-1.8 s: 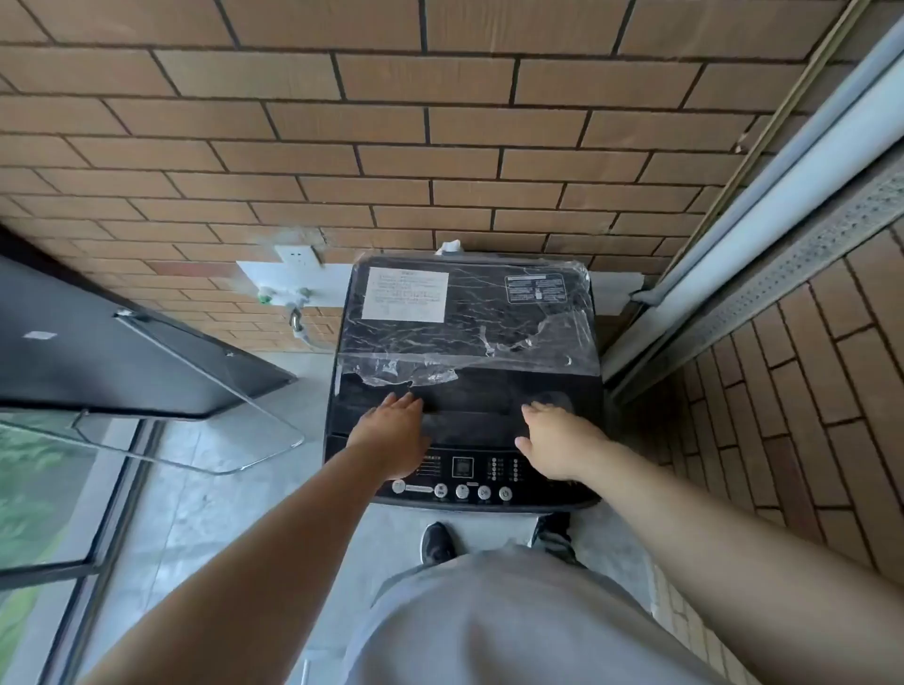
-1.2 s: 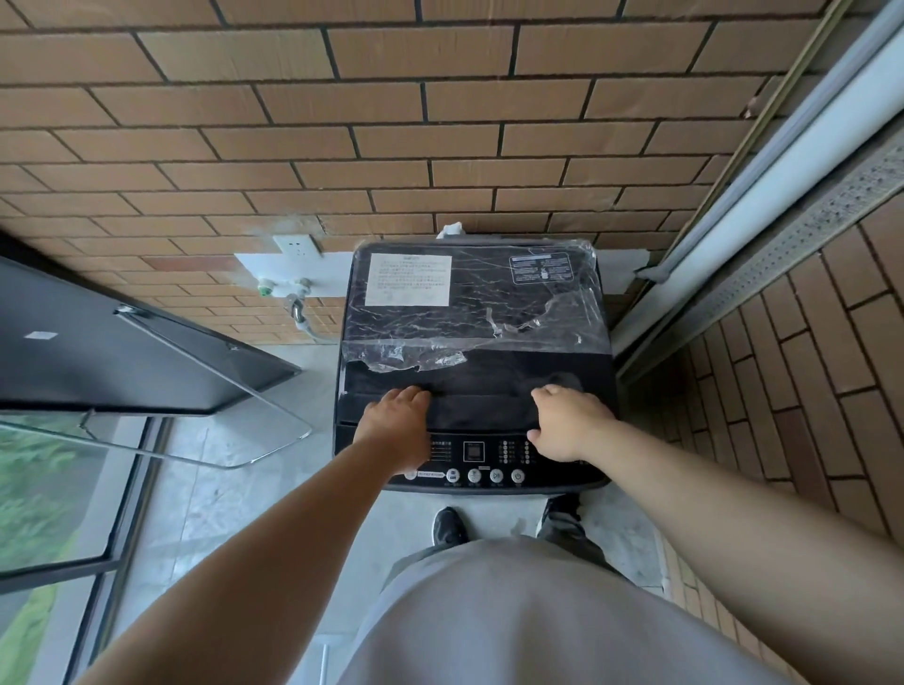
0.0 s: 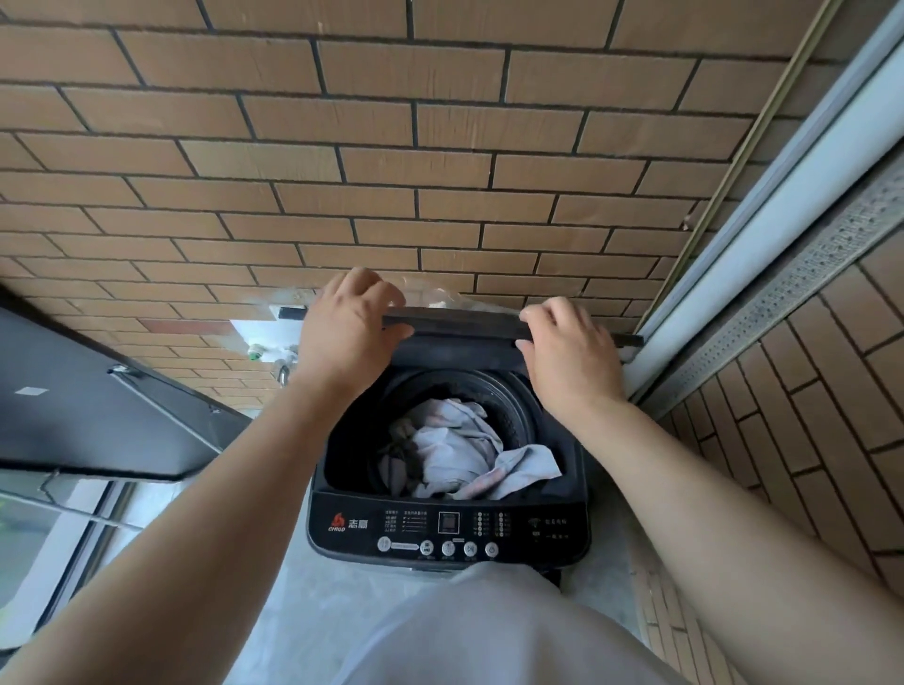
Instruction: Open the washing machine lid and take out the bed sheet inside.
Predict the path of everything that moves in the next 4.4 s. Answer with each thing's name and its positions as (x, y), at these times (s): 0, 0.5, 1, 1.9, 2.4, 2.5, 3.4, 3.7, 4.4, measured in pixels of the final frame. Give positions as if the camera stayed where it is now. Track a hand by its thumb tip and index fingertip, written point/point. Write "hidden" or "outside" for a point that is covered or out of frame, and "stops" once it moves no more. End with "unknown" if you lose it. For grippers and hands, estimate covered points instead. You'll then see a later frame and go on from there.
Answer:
dark translucent washing machine lid: (460, 325) (463, 283) (464, 255) stops
white floral bed sheet: (459, 452) (459, 452) (459, 452) (459, 452) (459, 437) (464, 437) (458, 425) (440, 356) (463, 411)
left hand: (402, 330)/(395, 308) (406, 275)/(405, 251) (404, 238)/(411, 178) (441, 485)/(461, 467) (448, 458)/(454, 445) (448, 451)/(455, 439) (438, 446)/(432, 411) (448, 396)/(429, 346) (453, 382)/(443, 374)
right hand: (525, 344)/(530, 321) (527, 313)/(530, 244) (514, 268)/(522, 185) (548, 465)/(532, 451) (511, 409)/(493, 411) (509, 399)/(490, 404) (463, 364)/(477, 380) (470, 207)/(456, 231) (509, 324)/(494, 313)

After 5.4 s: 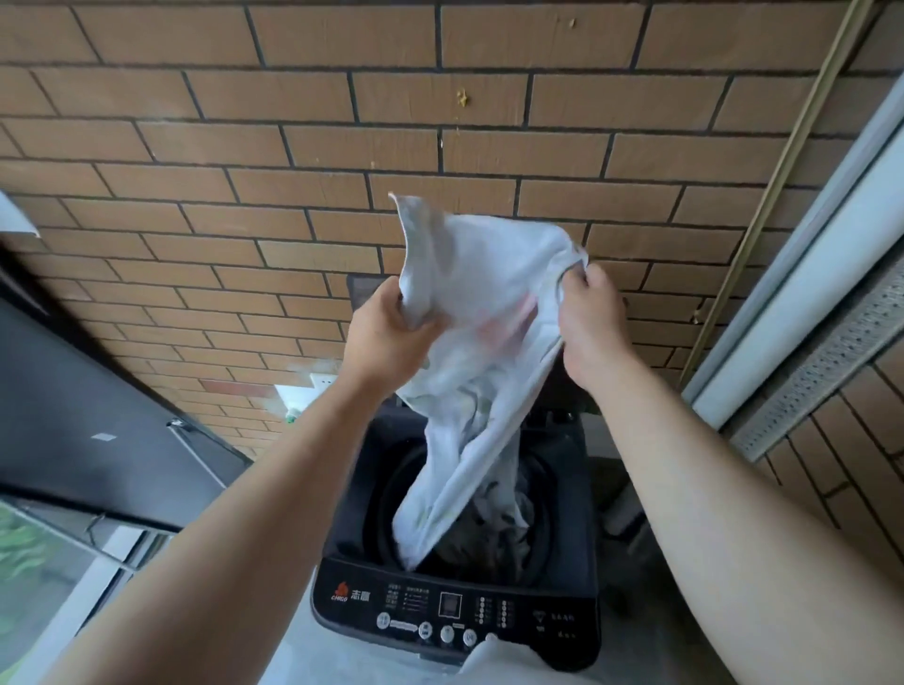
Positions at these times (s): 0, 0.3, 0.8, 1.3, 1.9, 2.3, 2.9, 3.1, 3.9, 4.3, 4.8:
white floral bed sheet: (477, 367) (477, 378) (469, 390) (448, 408) (431, 456) (452, 430) (459, 460) (448, 440) (428, 478) (413, 454) (430, 483)
left hand: (446, 317)/(425, 307) (420, 295)/(406, 304) (359, 314)/(363, 309) (374, 281)/(407, 272) (398, 336)/(396, 304) (343, 292)/(342, 296) (436, 353)/(416, 364) (376, 294)/(390, 297) (404, 337)/(398, 343) (361, 316)/(337, 336) (410, 381)/(396, 383)
right hand: (570, 265)/(548, 275) (552, 250)/(556, 281) (499, 271)/(496, 300) (472, 342)/(472, 302) (422, 382)/(445, 392) (469, 282)/(483, 296) (448, 325)/(455, 326) (461, 361)/(472, 368) (434, 345)/(460, 362) (469, 377)/(484, 400) (435, 336)/(463, 353)

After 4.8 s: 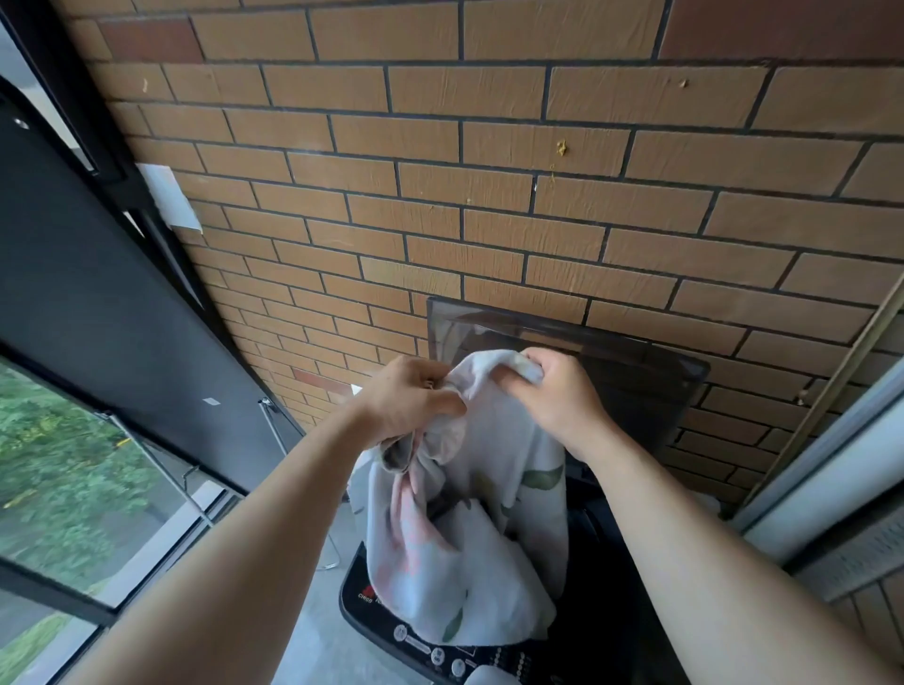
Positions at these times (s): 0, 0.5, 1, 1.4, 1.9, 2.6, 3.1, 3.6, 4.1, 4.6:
white floral bed sheet: (463, 508) (446, 503) (453, 533) (454, 501) (461, 524) (474, 467) (472, 483) (488, 456) (466, 466) (494, 479)
left hand: (459, 407)/(448, 405) (449, 370)/(436, 342) (473, 420)/(462, 418) (451, 345)/(425, 361) (491, 432)/(479, 416) (442, 335)/(433, 301) (466, 350)/(455, 345) (477, 376)/(437, 267) (409, 307)/(424, 303) (503, 375)/(481, 369)
right hand: (492, 368)/(516, 390) (488, 482)/(520, 496) (490, 398)/(522, 424) (533, 440)/(558, 465) (502, 392)/(541, 417) (529, 335)/(545, 354) (492, 414)/(504, 407) (552, 312)/(558, 335) (527, 471)/(535, 465) (508, 347)/(518, 343)

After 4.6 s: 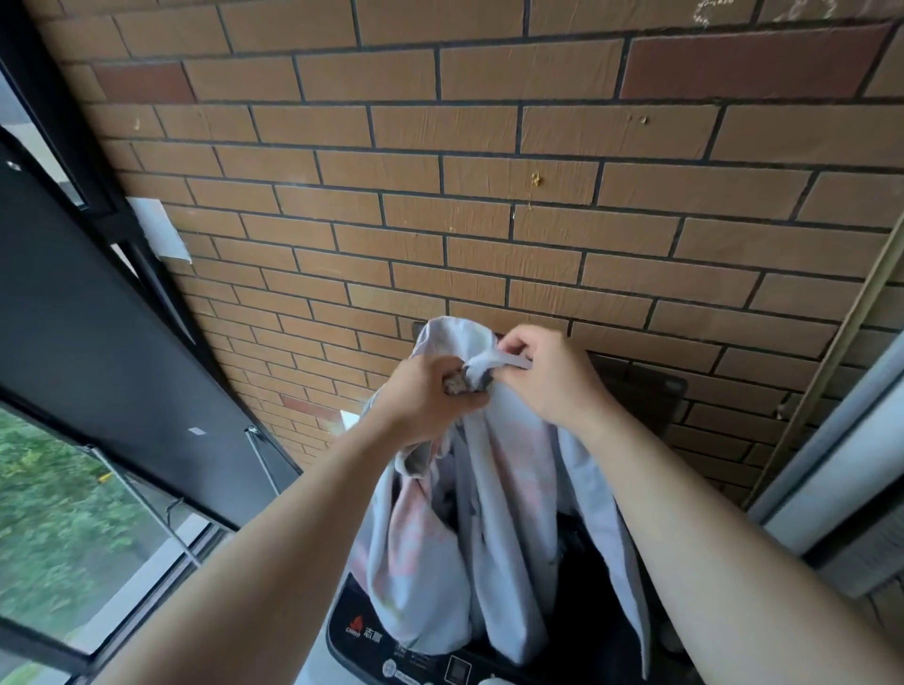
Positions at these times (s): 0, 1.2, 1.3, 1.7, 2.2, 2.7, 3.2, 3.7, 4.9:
white floral bed sheet: (477, 501) (463, 531) (460, 539) (456, 550) (467, 577) (476, 593) (441, 592) (507, 682) outside
left hand: (484, 397)/(463, 391) (432, 416)/(388, 446) (447, 444)/(401, 452) (406, 490)/(406, 478) (394, 527)/(379, 475) (389, 587)/(382, 520) (294, 605)/(263, 607) (347, 574)/(388, 563) (454, 645)/(413, 602)
right hand: (488, 370)/(497, 366) (557, 457)/(498, 430) (551, 460)/(502, 411) (518, 486)/(480, 485) (468, 540)/(467, 530) (428, 586)/(411, 573) (490, 502)/(482, 490) (536, 461)/(523, 452) (389, 611)/(423, 597)

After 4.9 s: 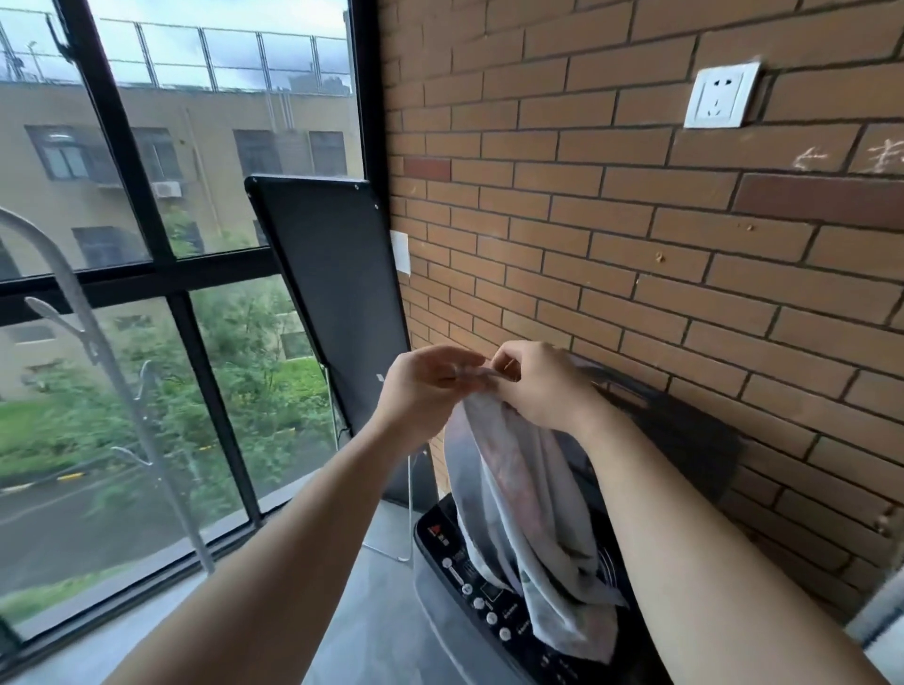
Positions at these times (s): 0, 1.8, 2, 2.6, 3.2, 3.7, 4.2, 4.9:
white floral bed sheet: (523, 508) (487, 533) (490, 537) (486, 571) (494, 593) (524, 608) (488, 557) (479, 485)
left hand: (495, 383)/(486, 363) (347, 409)/(367, 400) (349, 412)/(373, 401) (379, 439)/(403, 428) (395, 492)/(417, 477) (459, 521)/(450, 524) (404, 425)/(415, 425) (455, 414)/(441, 367)

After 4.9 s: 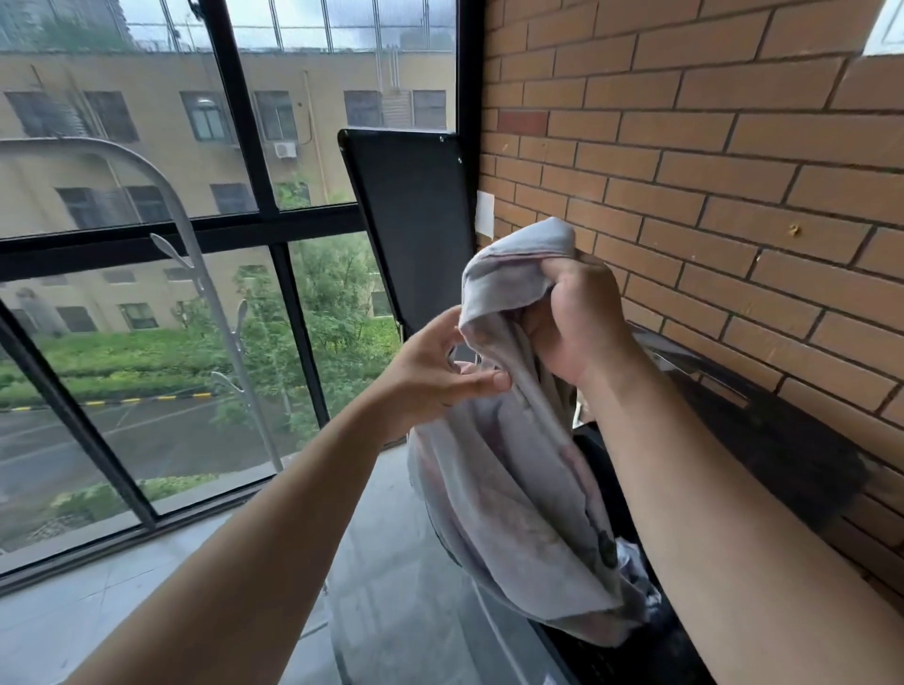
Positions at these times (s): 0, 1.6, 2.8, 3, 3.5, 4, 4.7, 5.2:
white floral bed sheet: (523, 459) (391, 379) (397, 400) (369, 402) (362, 434) (355, 464) (387, 428) (393, 435)
left hand: (505, 381)/(498, 329) (260, 239)/(286, 233) (354, 405)/(356, 393) unknown
right hand: (522, 281)/(487, 268) (457, 449)/(459, 445) (415, 292)/(408, 305) (363, 361)/(356, 349) unknown

